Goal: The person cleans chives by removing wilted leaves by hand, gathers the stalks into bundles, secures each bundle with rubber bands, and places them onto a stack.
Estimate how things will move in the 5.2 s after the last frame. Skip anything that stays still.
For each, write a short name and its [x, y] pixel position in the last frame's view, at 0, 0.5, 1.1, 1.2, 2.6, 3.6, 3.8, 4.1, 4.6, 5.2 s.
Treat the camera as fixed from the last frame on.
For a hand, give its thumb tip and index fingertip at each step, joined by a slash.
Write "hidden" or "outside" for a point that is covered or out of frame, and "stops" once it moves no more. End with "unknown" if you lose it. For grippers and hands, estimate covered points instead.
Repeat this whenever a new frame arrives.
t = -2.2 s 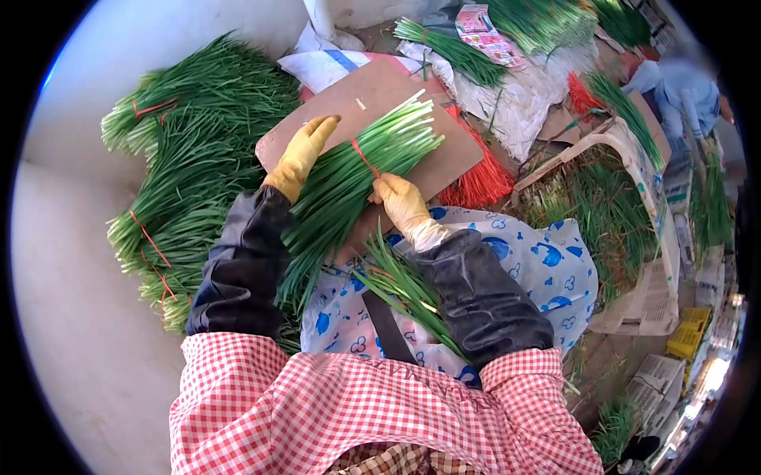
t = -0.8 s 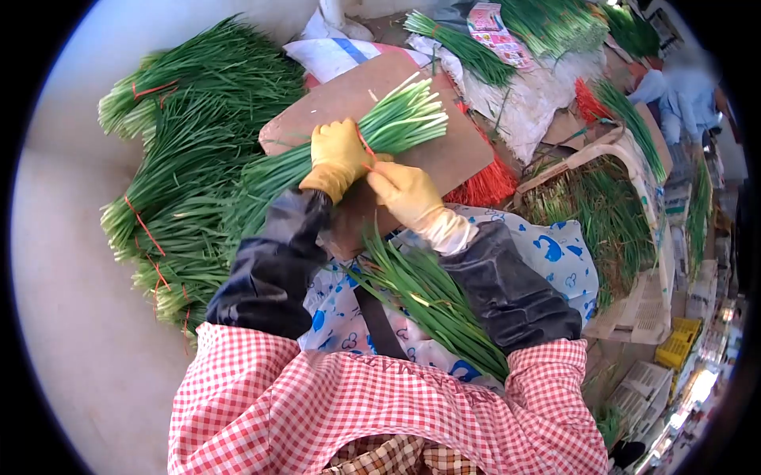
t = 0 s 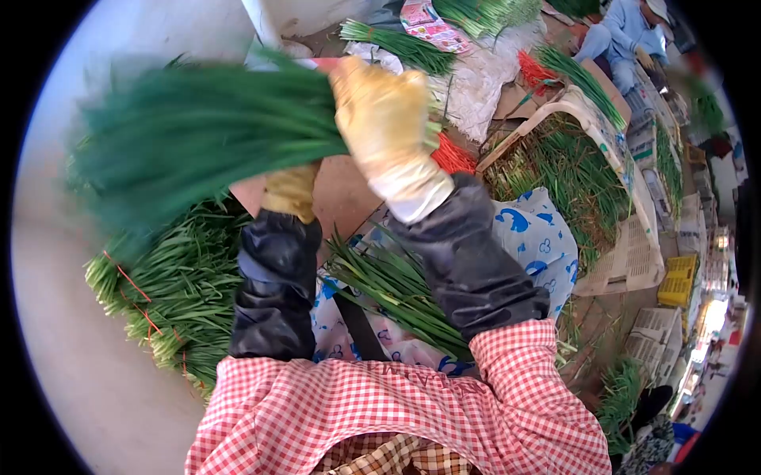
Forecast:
chive bundle tied with red band: [244, 119] [343, 76] [339, 135] [342, 126] [331, 120] [327, 128] [330, 114] [321, 31] [314, 75] [343, 129]
left hand: [271, 106]/[289, 97] [298, 104]/[323, 100] [293, 139]/[293, 148] [296, 158]/[284, 159] [288, 149]/[297, 141] [304, 112]/[309, 131] [327, 99]/[334, 105] [314, 75]/[294, 50] [293, 69]/[321, 74] [290, 199]/[272, 146]
right hand: [334, 77]/[347, 79] [376, 93]/[366, 86] [342, 156]/[339, 148] [348, 158]/[345, 154] [340, 167]/[351, 150] [348, 120]/[356, 158] [319, 126]/[330, 142] [301, 116]/[321, 83] [300, 136]/[320, 104] [306, 194]/[307, 203]

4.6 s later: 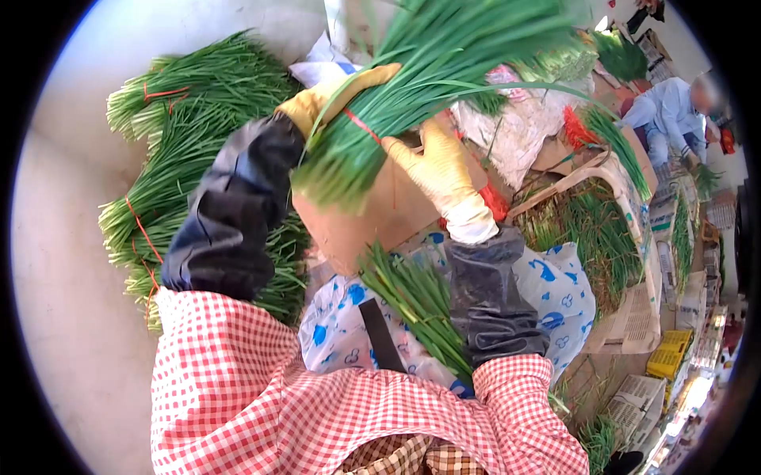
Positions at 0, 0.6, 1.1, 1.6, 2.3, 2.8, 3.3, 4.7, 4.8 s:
chive bundle tied with red band: [404, 93] [407, 149] [422, 145] [423, 154] [434, 166] [460, 125] [474, 162] [593, 315] [590, 314]
left hand: [392, 82]/[411, 93] [343, 202]/[338, 146] [368, 205]/[356, 142] [349, 170]/[348, 161] [403, 207]/[415, 214] [459, 103]/[462, 94] [492, 123]/[493, 120] [608, 298]/[607, 291] [607, 297]/[606, 290]
right hand: [382, 146]/[403, 121] [358, 201]/[355, 210] [376, 204]/[374, 211] [379, 165]/[374, 165] [482, 157]/[442, 146] [466, 161]/[455, 142] [487, 200]/[475, 183] [621, 350]/[621, 347] [616, 346]/[617, 345]

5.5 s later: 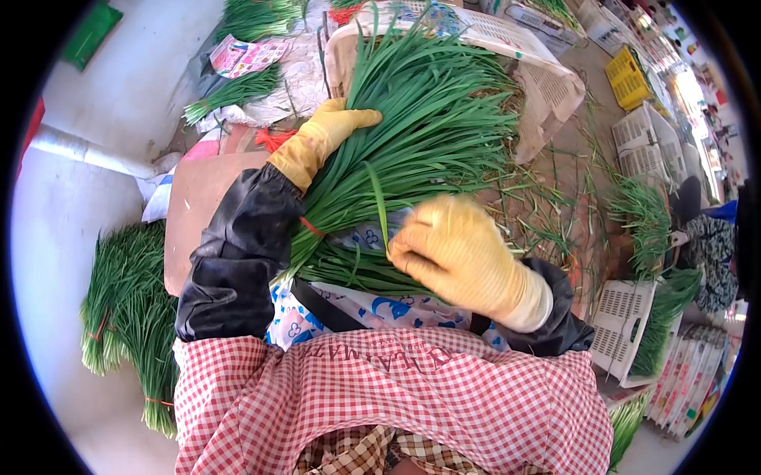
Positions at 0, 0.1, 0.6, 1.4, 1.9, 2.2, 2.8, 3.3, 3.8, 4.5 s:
chive bundle tied with red band: [386, 148] [380, 142] [379, 150] [385, 168] [390, 175] [390, 177] [364, 207] [215, 323] [279, 412] hidden
left hand: [379, 114]/[379, 114] [378, 116]/[380, 116] [354, 121]/[364, 114] [352, 123]/[361, 115] [364, 132]/[370, 119] [363, 134]/[369, 123] [368, 187]/[367, 171] [213, 324]/[200, 306] [292, 435]/[266, 430] [209, 246]/[212, 243]
right hand: [398, 264]/[410, 260] [387, 249]/[394, 241] [449, 220]/[445, 225] [409, 219]/[393, 184] [460, 151]/[474, 135] [440, 136]/[447, 132] [495, 220]/[497, 222] [442, 215]/[445, 215] [496, 235]/[499, 235] [505, 217]/[507, 219]

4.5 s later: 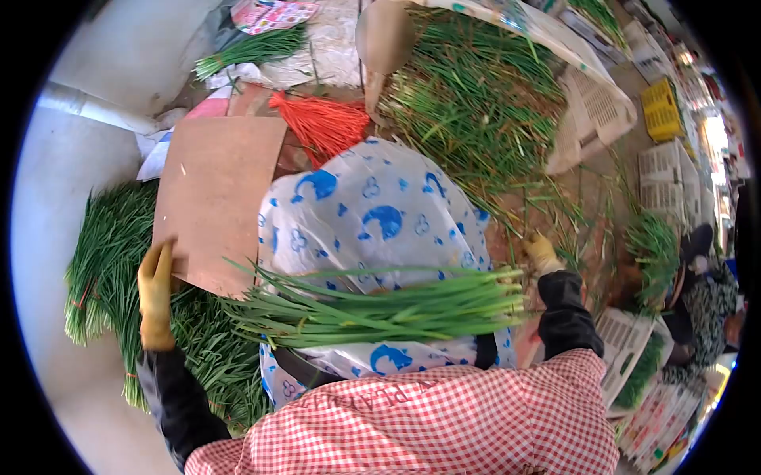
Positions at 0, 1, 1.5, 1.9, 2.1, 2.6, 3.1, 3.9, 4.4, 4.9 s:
loose pile of unsorted chives: [386, 309] [386, 309] [386, 309] [386, 309] [386, 309] [386, 309] [408, 296] [438, 376] stops
small bunch of cleaned chives: hidden hidden hidden hidden hidden hidden hidden [429, 192] [430, 192] [389, 194]
single red tie: hidden hidden hidden [231, 127] [181, 216] [229, 210] stops
left hand: [174, 250]/[180, 243] [243, 166]/[230, 137] [238, 166]/[223, 141] [165, 219]/[162, 207] [144, 290]/[144, 276] [388, 295]/[413, 263] [374, 253]/[371, 240] [406, 190]/[406, 190] [408, 204]/[417, 208] [377, 194]/[389, 206]
right hand: [520, 241]/[522, 243] [332, 106]/[335, 107] [442, 163]/[452, 163] [246, 136]/[227, 136] [181, 207]/[169, 213] [554, 215]/[544, 217] [517, 239]/[510, 217] [512, 215]/[518, 194] [461, 185]/[464, 182] [558, 193]/[556, 195]

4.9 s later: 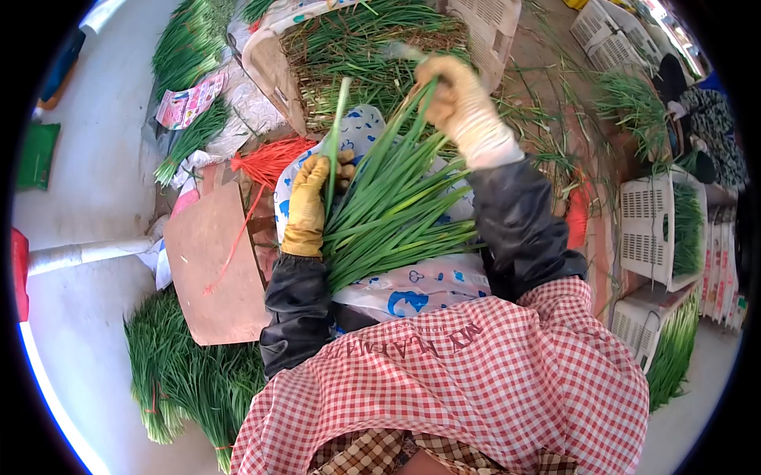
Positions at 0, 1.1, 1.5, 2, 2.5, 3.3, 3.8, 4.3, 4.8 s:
small bunch of cleaned chives: [333, 154] [352, 141] [348, 154] [361, 150] [349, 140] [347, 143] [353, 141] [311, 140] [319, 143]
left hand: [325, 159]/[338, 163] [369, 153]/[365, 142] [353, 155]/[355, 149] [371, 147]/[376, 140] [366, 142]/[371, 141] [366, 149]/[363, 133] [377, 150]/[372, 130] [332, 127]/[329, 113] [350, 131]/[359, 115]
right hand: [427, 68]/[429, 71] [380, 115]/[384, 110] [476, 51]/[489, 45] [385, 96]/[385, 105] [423, 144]/[424, 154] [509, 63]/[515, 49] [421, 124]/[421, 102] [447, 106]/[448, 102] [358, 103]/[355, 86]

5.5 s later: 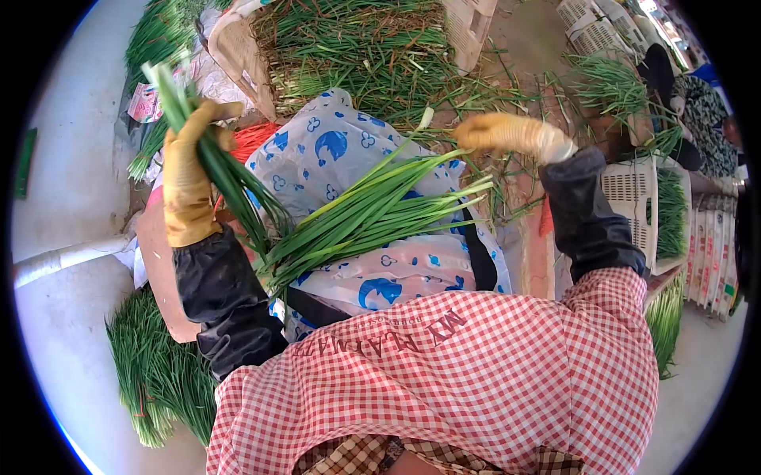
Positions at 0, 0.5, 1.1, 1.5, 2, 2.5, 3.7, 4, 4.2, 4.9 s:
loose pile of unsorted chives: [369, 214] [369, 214] [369, 214] [369, 214] [369, 214] [369, 214] [369, 214] [379, 226] [388, 225] [374, 224]
small bunch of cleaned chives: [208, 148] [301, 115] [342, 121] [347, 125] [330, 121] [324, 126] [382, 130] [292, 124] [319, 118] [340, 128]
left hand: [208, 104]/[212, 106] [341, 107]/[344, 101] [371, 128]/[370, 99] [367, 135]/[370, 115] [354, 116]/[365, 109] [353, 124]/[360, 121] [404, 142]/[397, 114] [328, 105]/[329, 93] [352, 109]/[358, 100] [367, 110]/[377, 106]
right hand: [463, 138]/[463, 133] [419, 74]/[424, 91] [371, 101]/[373, 112] [407, 114]/[410, 121] [444, 77]/[445, 70] [466, 139]/[457, 130] [434, 118]/[439, 114] [475, 191]/[472, 178] [462, 135]/[458, 123] [474, 186]/[457, 169]

